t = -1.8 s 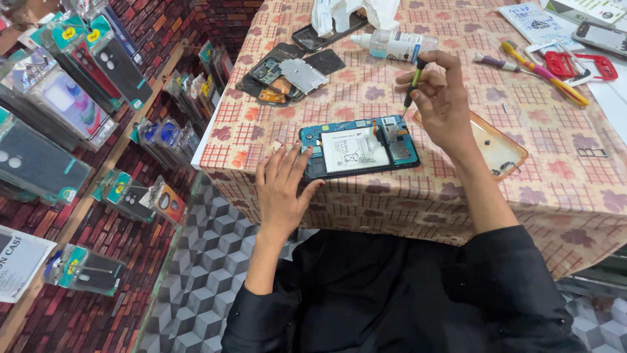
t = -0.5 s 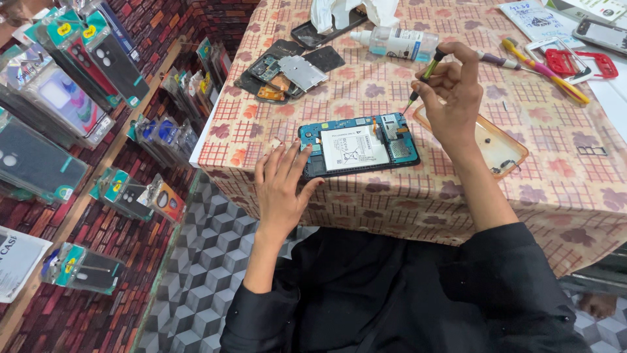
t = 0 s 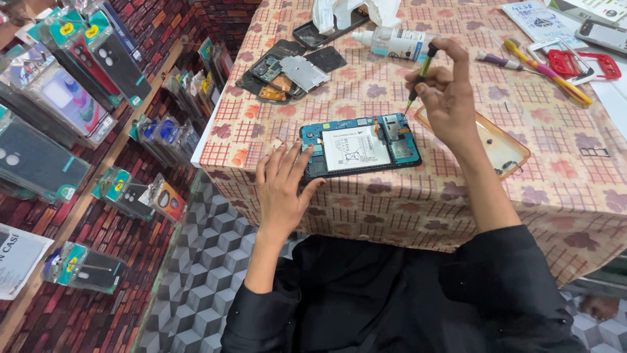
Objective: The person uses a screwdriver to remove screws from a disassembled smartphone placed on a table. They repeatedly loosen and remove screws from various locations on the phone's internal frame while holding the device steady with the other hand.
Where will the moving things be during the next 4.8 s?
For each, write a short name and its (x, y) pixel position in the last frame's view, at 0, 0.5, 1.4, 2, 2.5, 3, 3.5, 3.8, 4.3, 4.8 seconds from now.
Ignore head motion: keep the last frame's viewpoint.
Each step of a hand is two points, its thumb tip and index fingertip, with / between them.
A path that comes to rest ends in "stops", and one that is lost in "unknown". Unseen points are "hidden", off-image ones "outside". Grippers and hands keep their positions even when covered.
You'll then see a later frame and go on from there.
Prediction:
green and black screwdriver: (421, 76) (417, 79) (443, 73) (451, 75) (457, 73) (434, 79) stops
right hand: (418, 86)/(435, 48) (416, 90)/(435, 53) (431, 85)/(473, 49) (438, 88)/(475, 50) (443, 85)/(485, 48) (422, 90)/(460, 54) stops

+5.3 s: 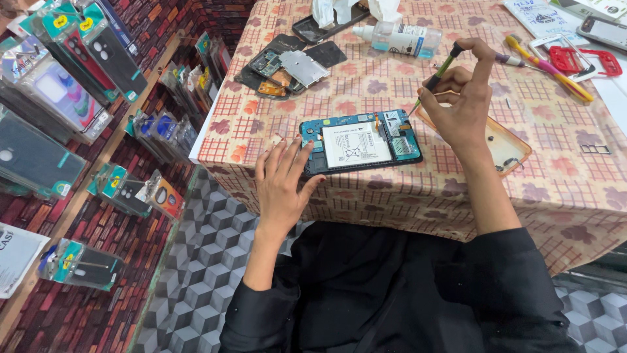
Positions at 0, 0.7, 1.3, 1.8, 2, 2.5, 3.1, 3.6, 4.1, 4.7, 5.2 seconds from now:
green and black screwdriver: (437, 76) (423, 84) (425, 79) (428, 83) (425, 79) (427, 82) (448, 80) (521, 95) (506, 96) (505, 95) (463, 111)
right hand: (424, 88)/(461, 52) (421, 94)/(439, 53) (420, 91)/(445, 51) (413, 92)/(445, 50) (416, 95)/(443, 49) (413, 94)/(444, 53) (440, 86)/(481, 55) (503, 101)/(563, 70) (492, 104)/(538, 70) (489, 99)/(548, 71) (448, 118)/(498, 84)

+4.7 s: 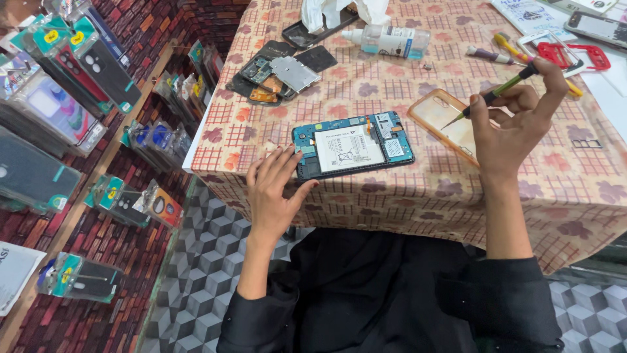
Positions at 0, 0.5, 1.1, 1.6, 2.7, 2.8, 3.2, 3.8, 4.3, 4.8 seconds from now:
green and black screwdriver: (492, 95) (451, 112) (440, 111) (441, 109) (442, 110) (441, 110) (439, 113) (437, 113) (420, 104) (413, 108)
right hand: (477, 99)/(532, 71) (437, 119)/(484, 84) (425, 119)/(470, 85) (426, 117)/(472, 84) (427, 118)/(473, 85) (426, 118)/(472, 85) (424, 122)/(466, 89) (421, 123)/(462, 89) (407, 121)/(434, 79) (401, 121)/(422, 77)

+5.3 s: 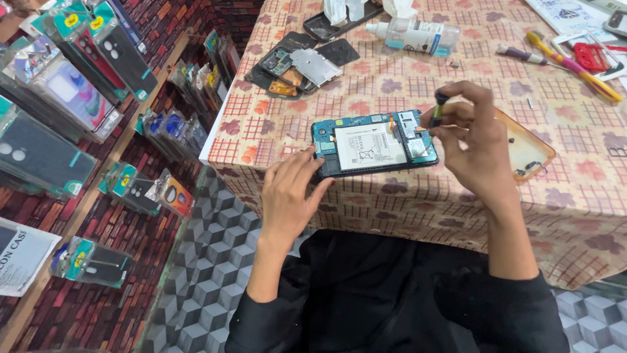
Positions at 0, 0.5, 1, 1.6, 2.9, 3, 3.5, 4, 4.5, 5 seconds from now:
green and black screwdriver: (436, 118) (436, 120) (503, 96) (531, 113) (349, 87) (343, 93) (343, 106) (340, 109) (339, 109) (330, 114)
right hand: (435, 130)/(452, 90) (420, 127)/(442, 89) (480, 112)/(542, 67) (513, 121)/(580, 90) (338, 98)/(375, 51) (329, 106)/(364, 59) (329, 121)/(360, 73) (328, 123)/(356, 76) (327, 124)/(355, 77) (327, 130)/(339, 84)

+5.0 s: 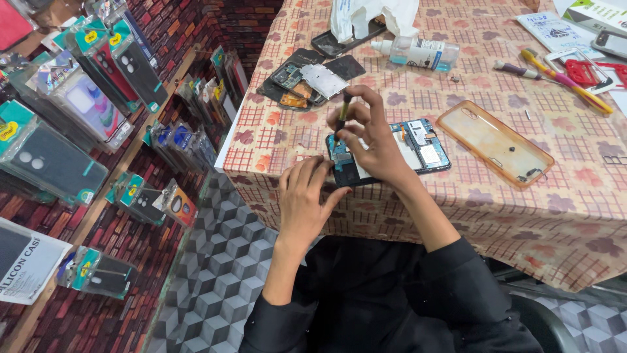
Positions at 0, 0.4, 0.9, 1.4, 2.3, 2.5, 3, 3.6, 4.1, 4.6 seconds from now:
left hand: (348, 189)/(328, 162) (348, 189)/(329, 163) (348, 189)/(329, 162) (348, 189)/(329, 162) (349, 190)/(332, 166) (349, 190)/(328, 164) (349, 190)/(329, 162) (349, 190)/(328, 161) (349, 189)/(328, 156) (333, 174)/(326, 160)

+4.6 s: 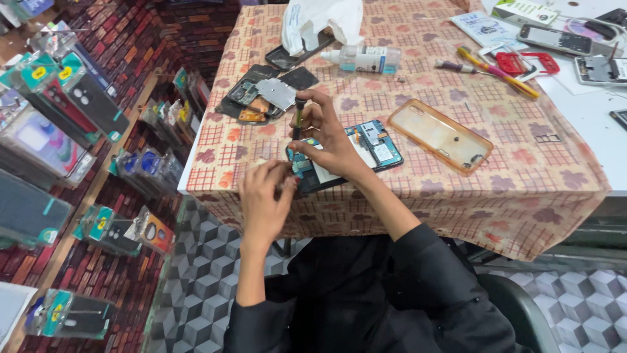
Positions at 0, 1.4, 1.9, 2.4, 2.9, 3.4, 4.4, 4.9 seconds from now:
green and black screwdriver: (298, 126) (302, 121) (307, 118) (303, 122) (316, 113) (318, 108) (324, 100) (385, 88)
opened blue smartphone with white battery: (345, 156) (348, 153) (348, 153) (347, 154) (347, 154) (353, 152) (352, 151) (320, 155)
left hand: (296, 179)/(288, 166) (295, 159)/(286, 157) (288, 162)/(286, 158) (291, 165)/(289, 161) (295, 163)/(288, 155) (367, 141)/(358, 138) (337, 172)/(331, 155) (297, 183)/(300, 163)
right hand: (294, 146)/(302, 94) (303, 141)/(309, 88) (301, 138)/(314, 86) (298, 140)/(309, 88) (307, 128)/(326, 79) (311, 123)/(331, 75) (312, 112)/(344, 67) (370, 100)/(402, 53)

